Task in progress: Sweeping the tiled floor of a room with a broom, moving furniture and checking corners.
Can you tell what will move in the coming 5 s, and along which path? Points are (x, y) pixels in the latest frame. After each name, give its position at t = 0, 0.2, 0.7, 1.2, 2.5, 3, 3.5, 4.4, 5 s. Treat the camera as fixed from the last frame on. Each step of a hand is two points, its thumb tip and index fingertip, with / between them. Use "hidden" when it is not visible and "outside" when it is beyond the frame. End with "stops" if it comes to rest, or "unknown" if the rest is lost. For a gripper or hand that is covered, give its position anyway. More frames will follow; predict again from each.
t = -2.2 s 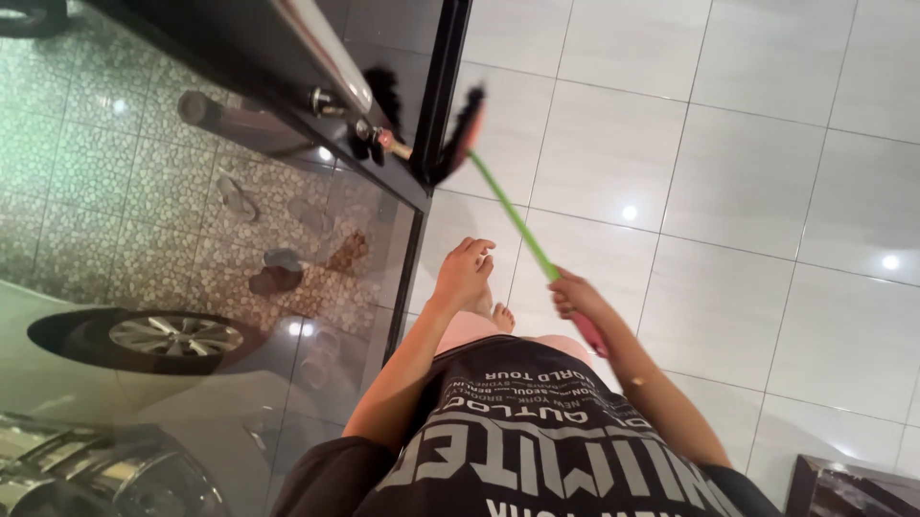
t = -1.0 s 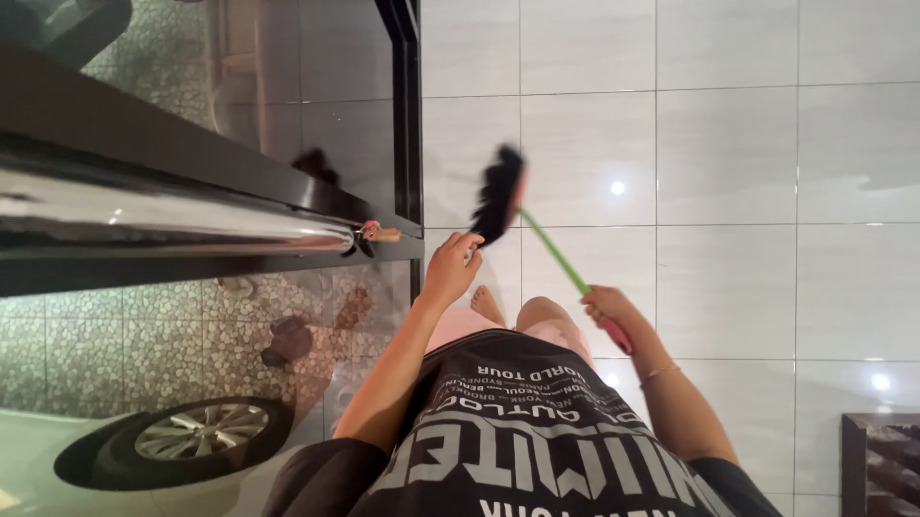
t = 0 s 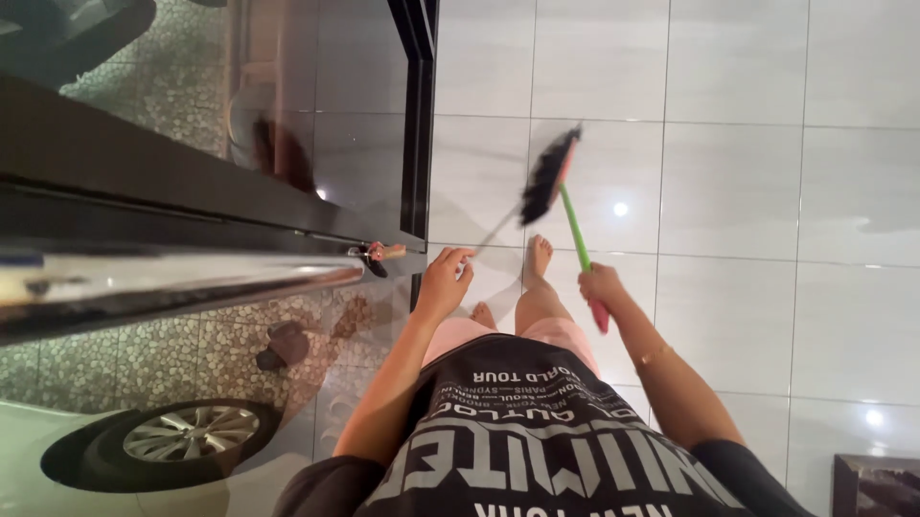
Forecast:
green-handled broom with black bristles: (572, 220) (550, 224) (562, 171) (628, 163) (524, 77) (625, 82) (494, 43) outside outside
left hand: (471, 266)/(472, 254) (479, 246)/(479, 234) (505, 185)/(506, 173) (537, 147)/(538, 135) (502, 145)/(497, 132) (511, 58)/(511, 44) outside outside outside
right hand: (575, 276)/(578, 278) (577, 299)/(576, 281) (608, 211)/(608, 216) (678, 227)/(674, 209) (573, 85)/(582, 83) (648, 132)/(646, 134) (543, 87)/(540, 88) outside outside

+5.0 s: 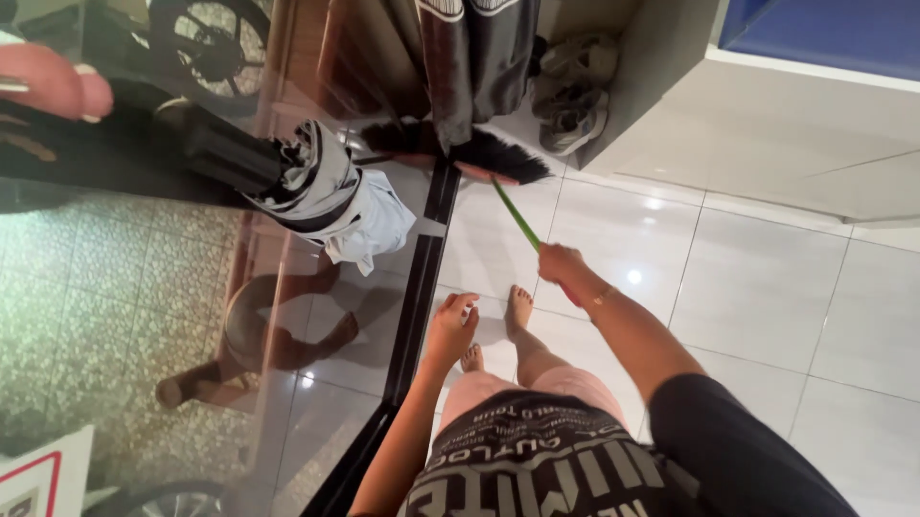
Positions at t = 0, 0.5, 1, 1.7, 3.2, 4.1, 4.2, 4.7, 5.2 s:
green-handled broom with black bristles: (519, 220) (588, 286) (543, 267) (526, 264) (478, 333) (527, 272) (538, 258) (634, 306) (542, 185)
left hand: (475, 311)/(475, 298) (502, 286)/(504, 274) (499, 290)/(503, 279) (504, 294)/(511, 282) (488, 286)/(495, 277) (523, 276)/(531, 268) (526, 266)/(533, 258) (549, 233)/(557, 226) (520, 243)/(526, 233)
right hand: (544, 267)/(544, 255) (656, 360)/(642, 323) (619, 331)/(600, 301) (598, 354)/(591, 323) (501, 403)/(498, 382) (534, 352)/(537, 330) (542, 327)/(537, 313) (621, 376)/(625, 360) (566, 243)/(559, 243)

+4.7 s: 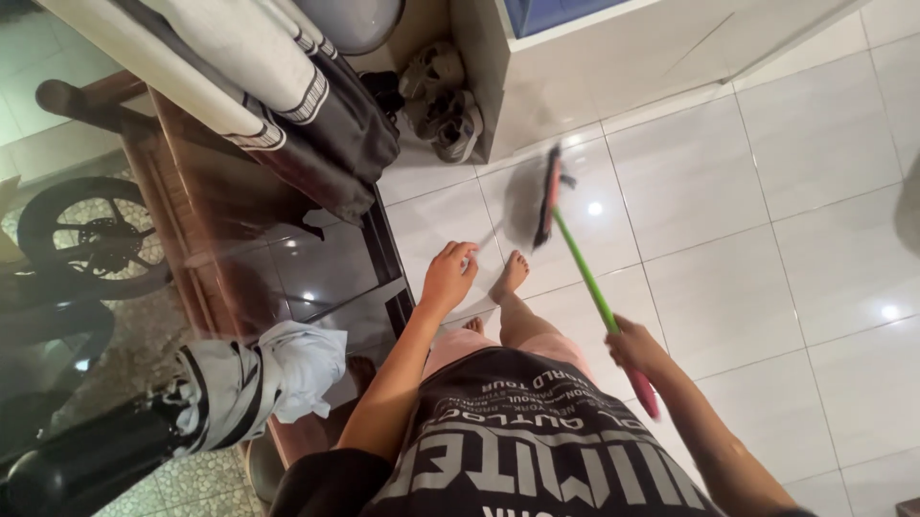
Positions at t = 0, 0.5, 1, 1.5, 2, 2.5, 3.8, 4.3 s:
green-handled broom with black bristles: (585, 271) (446, 220) (486, 260) (623, 264) (573, 236) (690, 264) (616, 182) (690, 215)
left hand: (474, 260)/(477, 250) (455, 281)/(456, 269) (462, 301)/(465, 290) (512, 262)/(515, 252) (580, 216)/(585, 205) (591, 209)/(596, 199) (680, 128)/(690, 124) (660, 114)/(669, 111)
right hand: (608, 339)/(605, 321) (494, 257)/(489, 259) (548, 292)/(546, 298) (633, 330)/(636, 318) (609, 298)/(601, 288) (658, 319)/(658, 315) (610, 237)/(601, 234) (644, 256)/(645, 253)

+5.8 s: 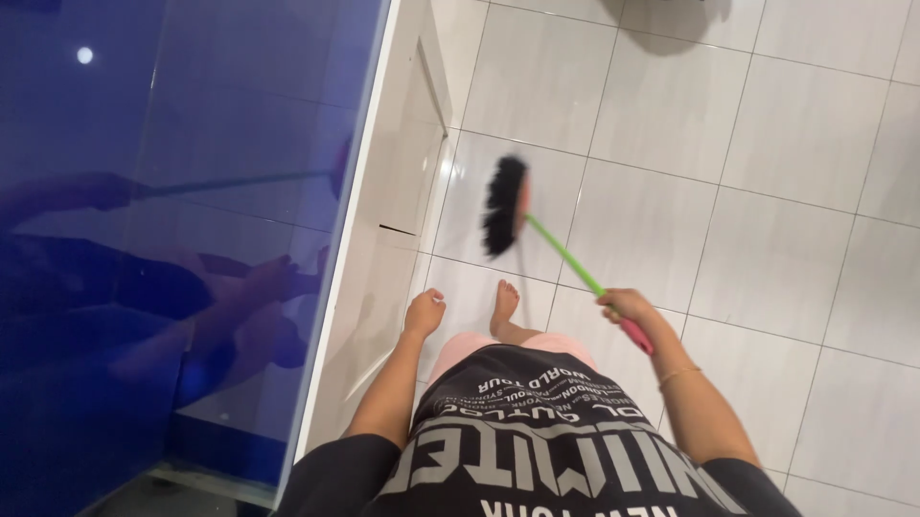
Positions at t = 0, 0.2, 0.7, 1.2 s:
green-handled broom with black bristles: (552, 244) (599, 225) (481, 215) (590, 180)
left hand: (441, 303)/(441, 297) (447, 294)/(447, 288) (444, 294)/(443, 287) (431, 266)/(431, 260)
right hand: (597, 299)/(594, 298) (610, 284)/(609, 282) (515, 258)/(511, 258) (592, 235)/(593, 238)

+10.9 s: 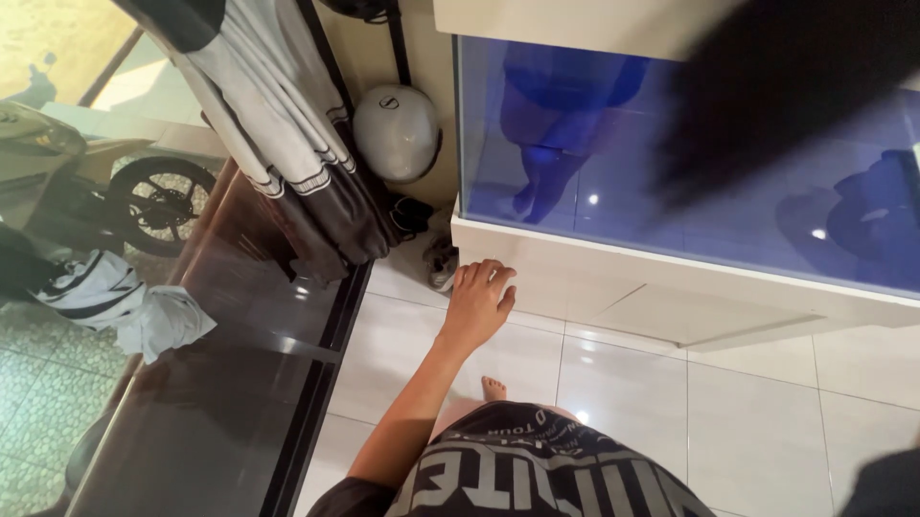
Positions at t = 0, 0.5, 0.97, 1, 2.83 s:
left hand: (511, 288)/(512, 272) (542, 302)/(545, 287) (595, 303)/(600, 289) (598, 301)/(603, 286) (655, 331)/(661, 320)

